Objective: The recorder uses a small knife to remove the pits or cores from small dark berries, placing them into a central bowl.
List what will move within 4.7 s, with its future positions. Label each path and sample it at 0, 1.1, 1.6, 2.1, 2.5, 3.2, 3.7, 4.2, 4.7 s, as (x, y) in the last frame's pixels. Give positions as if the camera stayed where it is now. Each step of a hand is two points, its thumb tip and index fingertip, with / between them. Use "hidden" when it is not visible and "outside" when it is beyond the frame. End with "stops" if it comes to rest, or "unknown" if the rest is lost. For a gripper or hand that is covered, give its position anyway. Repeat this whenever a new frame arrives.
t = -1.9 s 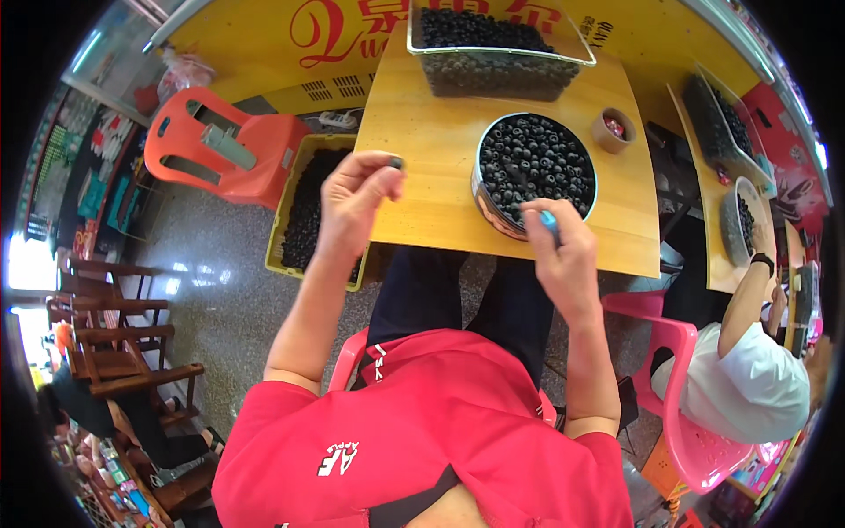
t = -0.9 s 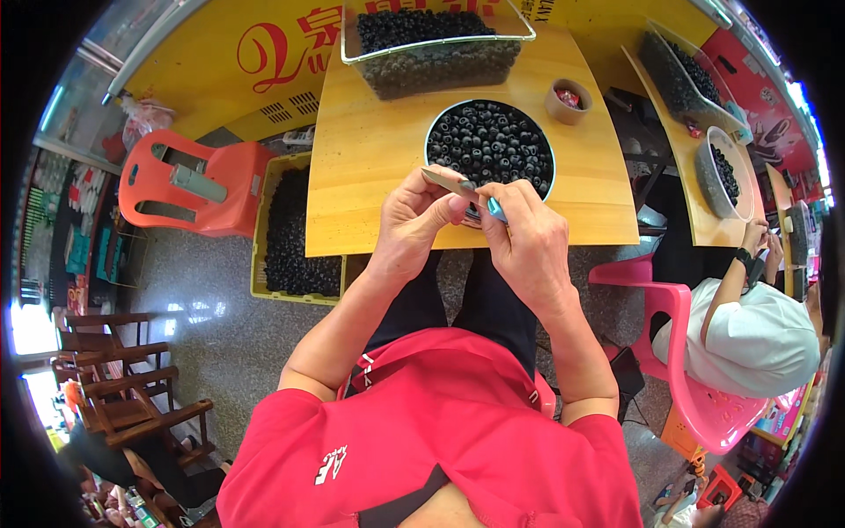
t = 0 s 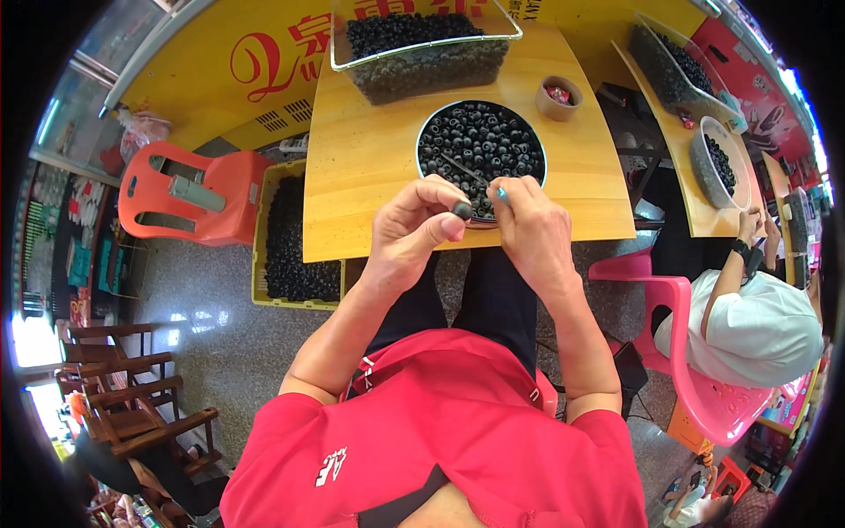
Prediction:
small knife with blue handle: (486, 183) (480, 203) (512, 181) (548, 190) (549, 193) (529, 173) stops
small dark berry: (462, 209) (467, 189) (422, 192) hidden hidden hidden hidden hidden hidden
left hand: (455, 216)/(457, 200) (458, 203)/(463, 183) (415, 206)/(411, 189) (290, 176)/(282, 164) (466, 164)/(469, 147) (493, 187)/(498, 173) (494, 196)/(496, 180) (491, 197)/(494, 187) (488, 196)/(491, 188)
right hand: (494, 199)/(499, 188) (485, 209)/(491, 199) (512, 190)/(517, 187) (541, 192)/(547, 189) (543, 195)/(550, 192) (518, 175)/(499, 190) (510, 178)/(502, 172) stops

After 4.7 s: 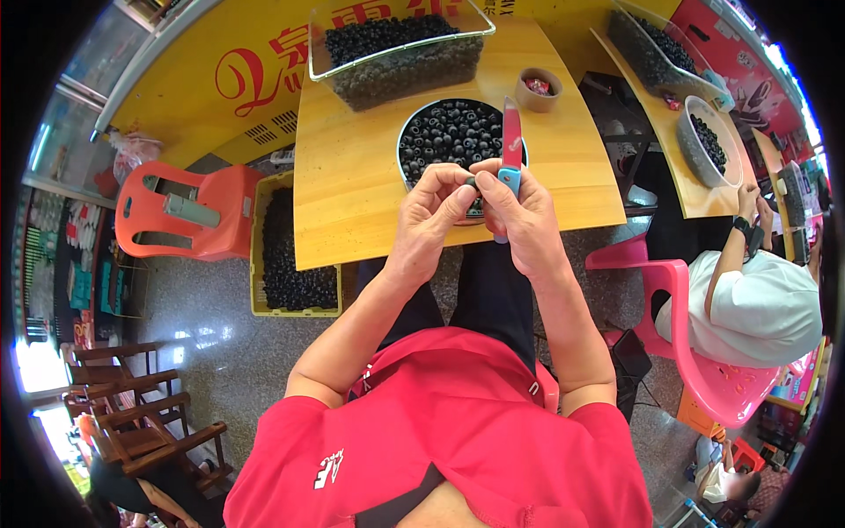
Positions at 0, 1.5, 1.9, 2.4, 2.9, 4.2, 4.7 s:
small knife with blue handle: (510, 168) (478, 190) (501, 173) (499, 171) (473, 193) (529, 180) (520, 170)
small dark berry: (473, 182) (464, 183) (460, 182) (464, 186) (460, 182) (260, 231) hidden
left hand: (467, 192)/(470, 184) (461, 190)/(462, 179) (457, 193)/(460, 180) (458, 197)/(463, 185) (453, 192)/(458, 185) (264, 232)/(259, 228) (288, 228)/(279, 219)
right hand: (487, 176)/(476, 170) (487, 198)/(491, 184) (490, 182)/(495, 179) (480, 183)/(479, 188) (482, 199)/(485, 187) (511, 177)/(515, 179) (506, 176)/(513, 176)

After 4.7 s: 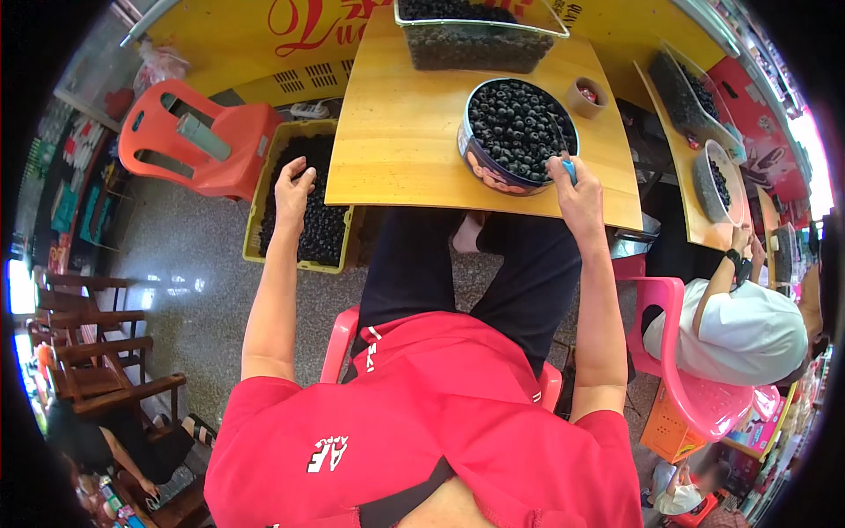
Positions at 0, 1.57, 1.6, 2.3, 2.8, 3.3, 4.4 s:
small knife with blue handle: (565, 158) (569, 151) (571, 147) (573, 140) (578, 134) (545, 148) (578, 143)
small dark berry: hidden (522, 132) (525, 134) (538, 141) (539, 138) (533, 131) (499, 129)
left hand: (311, 168)/(302, 158) (515, 137)/(519, 123) (519, 140)/(522, 126) (530, 143)/(537, 136) (531, 140)/(538, 132) (526, 134)/(529, 127) (484, 134)/(488, 120)
right hand: (553, 159)/(555, 163) (552, 155)/(550, 162) (551, 150)/(548, 158) (553, 136)/(544, 145) (558, 132)/(548, 138) (548, 157)/(554, 148) (562, 140)/(552, 150)

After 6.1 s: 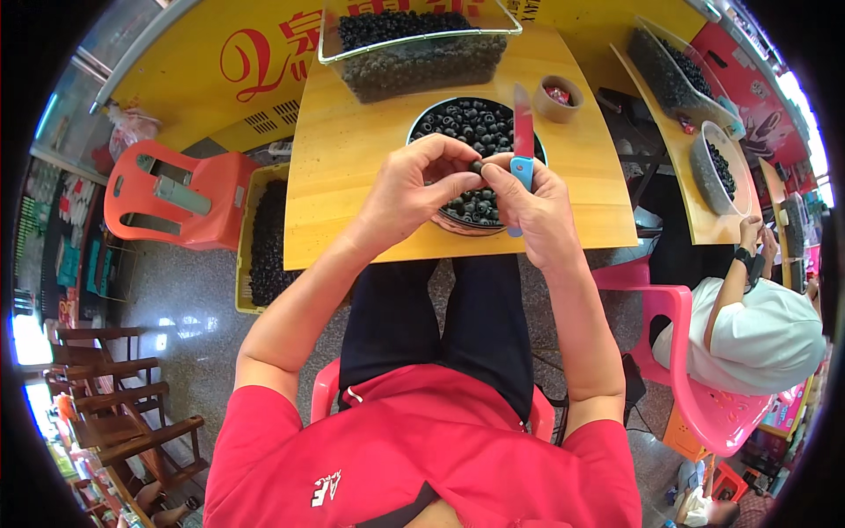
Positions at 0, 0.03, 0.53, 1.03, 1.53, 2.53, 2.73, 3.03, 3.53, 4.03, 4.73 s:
small knife with blue handle: (523, 157) (523, 157) (525, 159) (524, 162) (521, 160) (491, 187) (489, 186) (535, 176) (547, 172) (546, 174) (524, 163)
small dark berry: (477, 168) (476, 166) (480, 171) (478, 179) (476, 184) (476, 181) (466, 178) (346, 174) hidden hidden hidden
left hand: (475, 184)/(474, 166) (475, 181)/(473, 163) (473, 185)/(477, 167) (474, 191)/(475, 176) (472, 195)/(473, 184) (468, 186)/(468, 181) (458, 188)/(461, 180) (340, 184)/(342, 173) (274, 207)/(265, 194) (449, 195)/(451, 183) (477, 185)/(477, 162)
right hand: (490, 167)/(487, 170) (491, 165)/(487, 169) (496, 168)/(488, 171) (497, 173)/(488, 174) (495, 173)/(492, 179) (497, 197)/(503, 186) (497, 193)/(503, 183) (527, 179)/(532, 176) (536, 176)/(543, 177) (536, 180)/(544, 176) (496, 169)/(487, 172)

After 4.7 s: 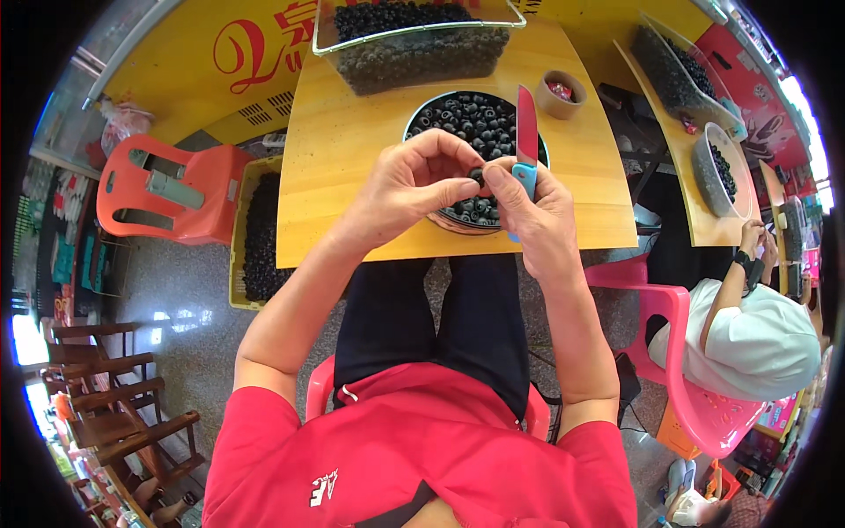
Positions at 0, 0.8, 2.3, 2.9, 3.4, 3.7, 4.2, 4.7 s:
small knife with blue handle: (526, 162) (536, 160) (541, 164) (623, 154) (638, 176) (632, 176) (618, 160) (546, 131)
small dark berry: (477, 176) (482, 176) (388, 163) hidden hidden hidden hidden hidden
left hand: (476, 184)/(477, 160) (475, 183)/(479, 170) (381, 175)/(377, 160) (255, 231)/(247, 221) (288, 222)/(286, 211) (285, 215)/(282, 210) (290, 214)/(275, 203) (427, 176)/(410, 138)
right hand: (497, 167)/(486, 170) (504, 170)/(495, 175) (534, 167)/(537, 160) (615, 155)/(618, 157) (631, 172)/(636, 175) (627, 174)/(633, 180) (603, 155)/(611, 150) (537, 154)/(533, 154)

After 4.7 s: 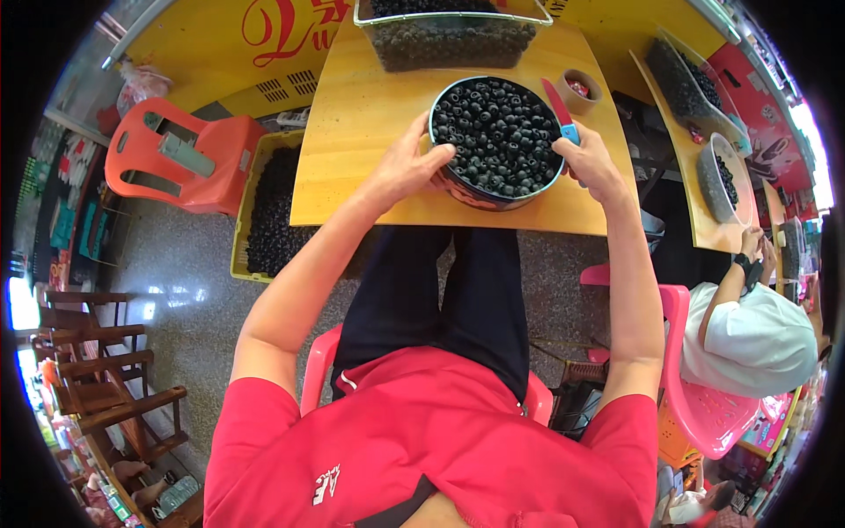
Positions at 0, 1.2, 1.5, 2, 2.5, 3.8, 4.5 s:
small knife with blue handle: (565, 123) (507, 319) (505, 320) (508, 329) (511, 336) (518, 340) (500, 349)
round tin of dark berries: (496, 141) (453, 319) (450, 320) (451, 328) (452, 335) (447, 337) (440, 369)
left hand: (452, 150)/(437, 115) (397, 326)/(405, 277) (394, 331)/(399, 281) (397, 340)/(401, 288) (398, 350)/(394, 295) (435, 315)/(443, 305) (452, 361)/(456, 339)
right hand: (555, 143)/(552, 143) (510, 337)/(511, 302) (506, 338)/(513, 300) (509, 344)/(517, 307) (511, 348)/(517, 313) (503, 351)/(512, 324) (467, 360)/(467, 343)

